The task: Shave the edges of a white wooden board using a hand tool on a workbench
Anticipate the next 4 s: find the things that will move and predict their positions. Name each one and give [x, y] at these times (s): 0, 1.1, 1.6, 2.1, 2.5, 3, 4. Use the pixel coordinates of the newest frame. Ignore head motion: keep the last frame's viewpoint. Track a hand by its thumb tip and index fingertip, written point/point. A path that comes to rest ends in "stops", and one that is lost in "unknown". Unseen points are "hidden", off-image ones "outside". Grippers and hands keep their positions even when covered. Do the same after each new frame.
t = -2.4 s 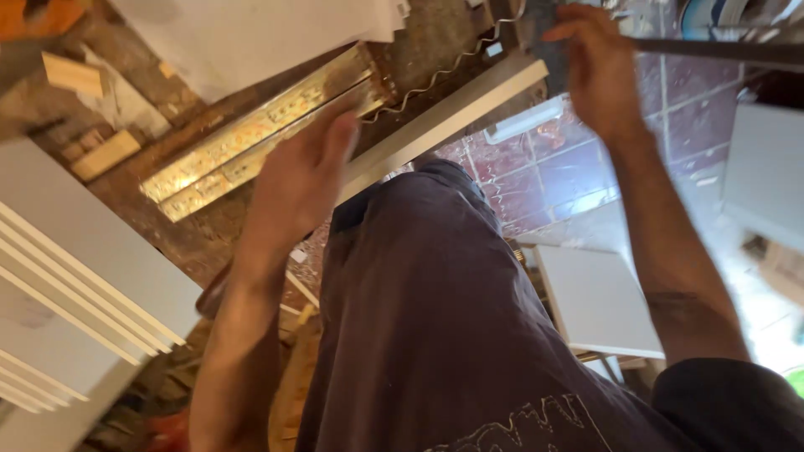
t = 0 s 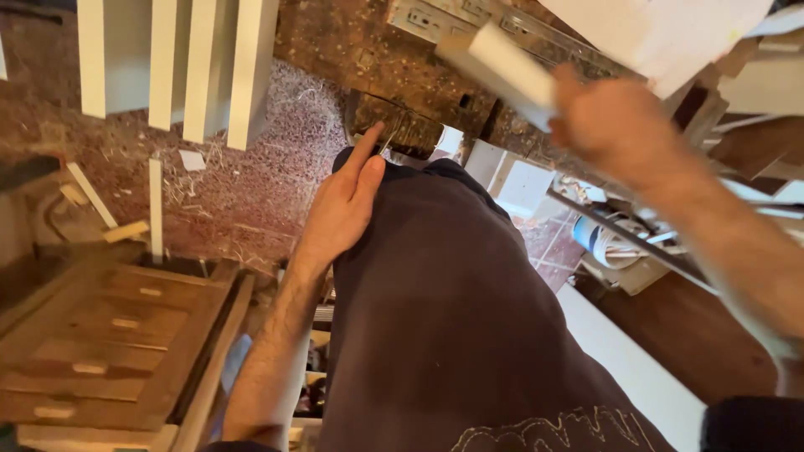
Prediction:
wooden-handled chisel: [381, 144] [432, 107] [437, 94] [447, 97] [377, 136] [386, 114] [407, 70]
white wooden board: [540, 94] [556, 129] [555, 128] [575, 129] [603, 136] [604, 133] [620, 120]
left hand: [378, 159]/[381, 124] [435, 118]/[434, 79] [445, 97]/[438, 68] [446, 97]/[445, 77] [475, 126]/[485, 115] [485, 116]/[493, 108] [515, 115]/[512, 111]
right hand: [569, 121]/[582, 94] [469, 108]/[475, 85] [468, 109]/[475, 83] [478, 124]/[488, 104] [514, 156]/[515, 131] [509, 157]/[518, 129] [535, 122]/[533, 121]

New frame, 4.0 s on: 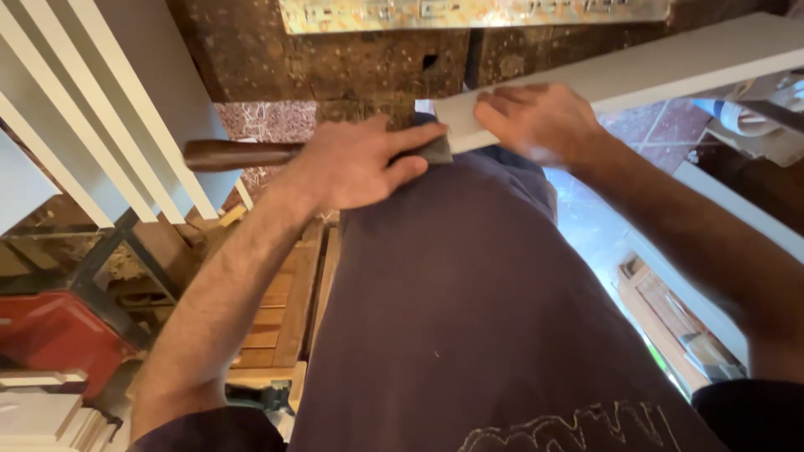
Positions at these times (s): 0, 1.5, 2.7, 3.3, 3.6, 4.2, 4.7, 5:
wooden-handled chisel: [295, 154] [362, 151] [384, 183] [299, 211] [255, 198] [233, 144] [261, 160] [289, 174]
white wooden board: [616, 78] [642, 85] [653, 84] [638, 89] [592, 89] [593, 82] [594, 77] [597, 75]
left hand: [430, 160]/[448, 125] [462, 168]/[488, 139] [520, 155]/[503, 142] [446, 162]/[445, 130] [403, 154]/[402, 123] [403, 137]/[402, 115] [423, 139]/[414, 115] [455, 142]/[434, 129]
right hand: [499, 105]/[494, 108] [533, 131]/[522, 126] [534, 127]/[527, 123] [602, 130]/[585, 89] [546, 120]/[534, 84] unknown

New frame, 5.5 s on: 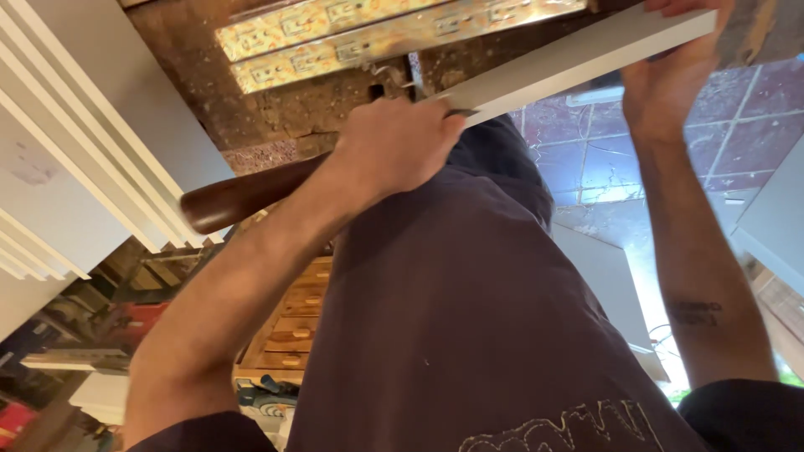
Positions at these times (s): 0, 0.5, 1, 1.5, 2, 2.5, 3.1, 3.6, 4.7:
wooden-handled chisel: [308, 173] [463, 78] [486, 65] [344, 158] [323, 420] outside [271, 431] [271, 409] [225, 396]
white wooden board: [553, 70] [682, 39] [671, 36] [480, 98] [467, 179] [140, 436] [117, 418] [141, 396] hidden
left hand: [460, 112]/[444, 127] [686, 25]/[624, 47] [682, 29]/[646, 37] [368, 164]/[369, 147] [307, 380]/[327, 356] [290, 439]/[299, 417] [273, 438]/[274, 430] [273, 415]/[276, 410] [228, 406]/[237, 397]
right hand: [671, 13]/[681, 19] [648, 25]/[689, 11] [639, 37]/outside [586, 94]/[591, 37] [501, 199]/[503, 172] [165, 435]/[146, 425] [114, 422]/[108, 417] [124, 403]/[120, 399] [136, 407]/[141, 401]

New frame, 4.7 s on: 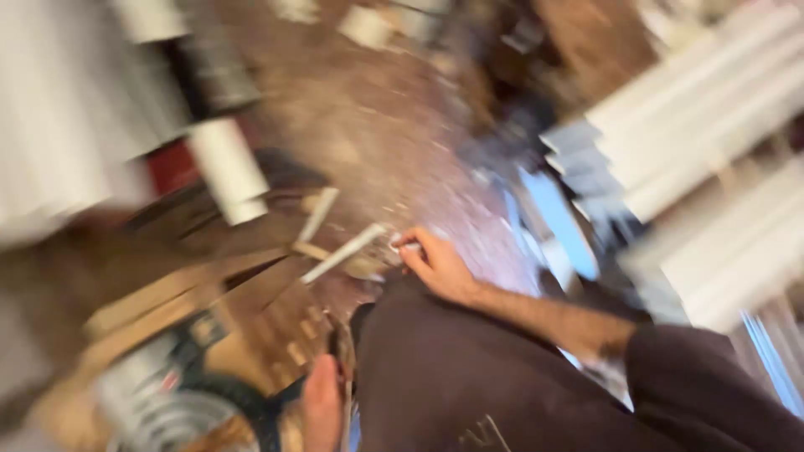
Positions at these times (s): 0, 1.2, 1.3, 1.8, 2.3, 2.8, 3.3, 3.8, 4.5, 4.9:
wooden-handled chisel: [334, 345] [675, 384] [690, 401] outside outside outside outside outside outside outside
white wooden board: hidden [752, 301] outside outside outside outside outside outside outside outside
left hand: [328, 365]/[343, 367] [677, 386]/[672, 412] [699, 405]/[681, 398] outside/[768, 448] outside outside outside outside outside outside
right hand: [402, 249]/[400, 249] [788, 307]/[803, 305] outside outside outside [799, 399]/outside [791, 399]/[801, 386] outside outside outside

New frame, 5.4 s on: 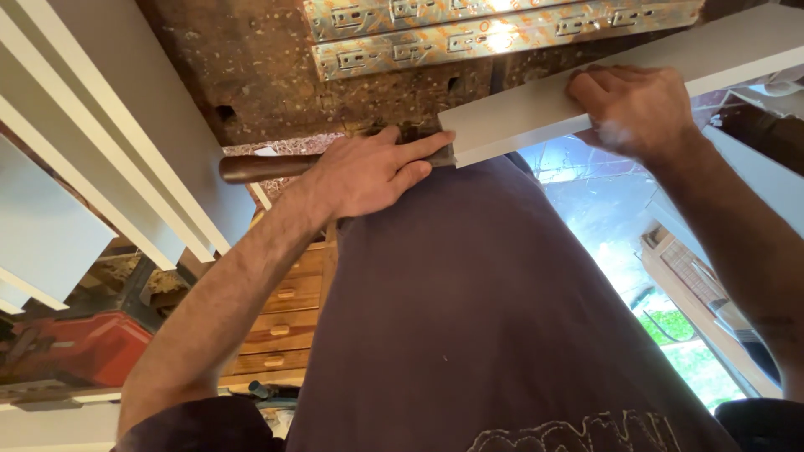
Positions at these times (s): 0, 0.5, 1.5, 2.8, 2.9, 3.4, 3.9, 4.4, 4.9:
wooden-handled chisel: [314, 164] [353, 194] [470, 199] outside outside [734, 116] [546, 206] [434, 240] [332, 293]
white wooden board: [622, 85] [630, 84] [668, 76] [719, 48] [674, 61] [633, 59] [633, 59] [633, 59] [616, 93]
left hand: [429, 163]/[452, 134] [497, 159]/[487, 135] [621, 150]/[587, 126] outside outside [786, 140]/[691, 97] [572, 245]/[532, 172] [431, 268]/[430, 215] [327, 325]/[336, 271]
right hand: [576, 127]/[580, 95] [578, 126]/[589, 100] [777, 52]/outside outside outside outside outside [740, 213]/[714, 182] [647, 122]/[688, 102]

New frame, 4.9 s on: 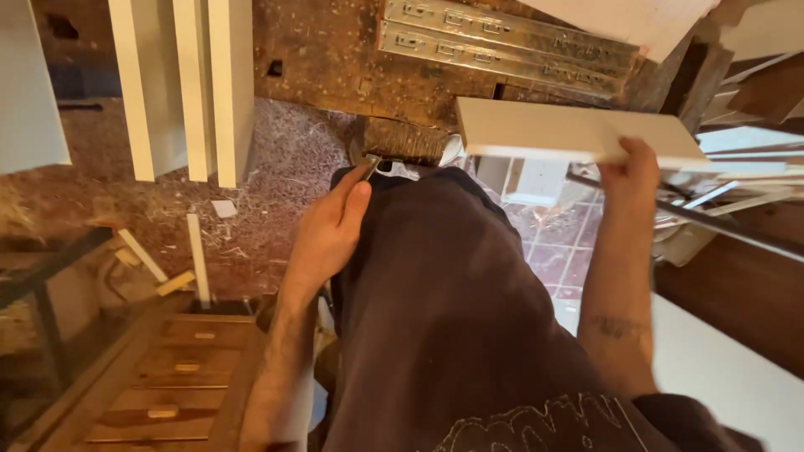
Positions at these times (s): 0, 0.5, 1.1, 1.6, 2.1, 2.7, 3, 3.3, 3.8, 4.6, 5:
wooden-handled chisel: [368, 169] [368, 153] [384, 159] [421, 129] [421, 123] [418, 109] [417, 101] [403, 110] [404, 136] [356, 4] outside
white wooden board: [578, 132] [767, 84] [524, 108] [535, 122] [542, 122] [541, 117] [543, 117] [559, 115] [546, 118] [573, 94] [583, 110]
left hand: [363, 187]/[369, 164] [368, 163]/[369, 125] [387, 174]/[381, 134] [422, 144]/[416, 111] [420, 134]/[415, 100] [420, 120]/[411, 94] [423, 114]/[413, 92] [407, 118]/[401, 98] [413, 145]/[399, 123] outside/[473, 15] [449, 50]/[473, 43]
right hand: [601, 154]/[629, 137] [697, 67]/[731, 72] [510, 122]/[504, 97] [469, 129]/[470, 94] [455, 118]/[453, 93] [449, 112]/[447, 95] [448, 119]/[448, 97] [439, 116]/[431, 71] [445, 89]/[444, 91] [542, 121]/[566, 81] [524, 126]/[522, 91]

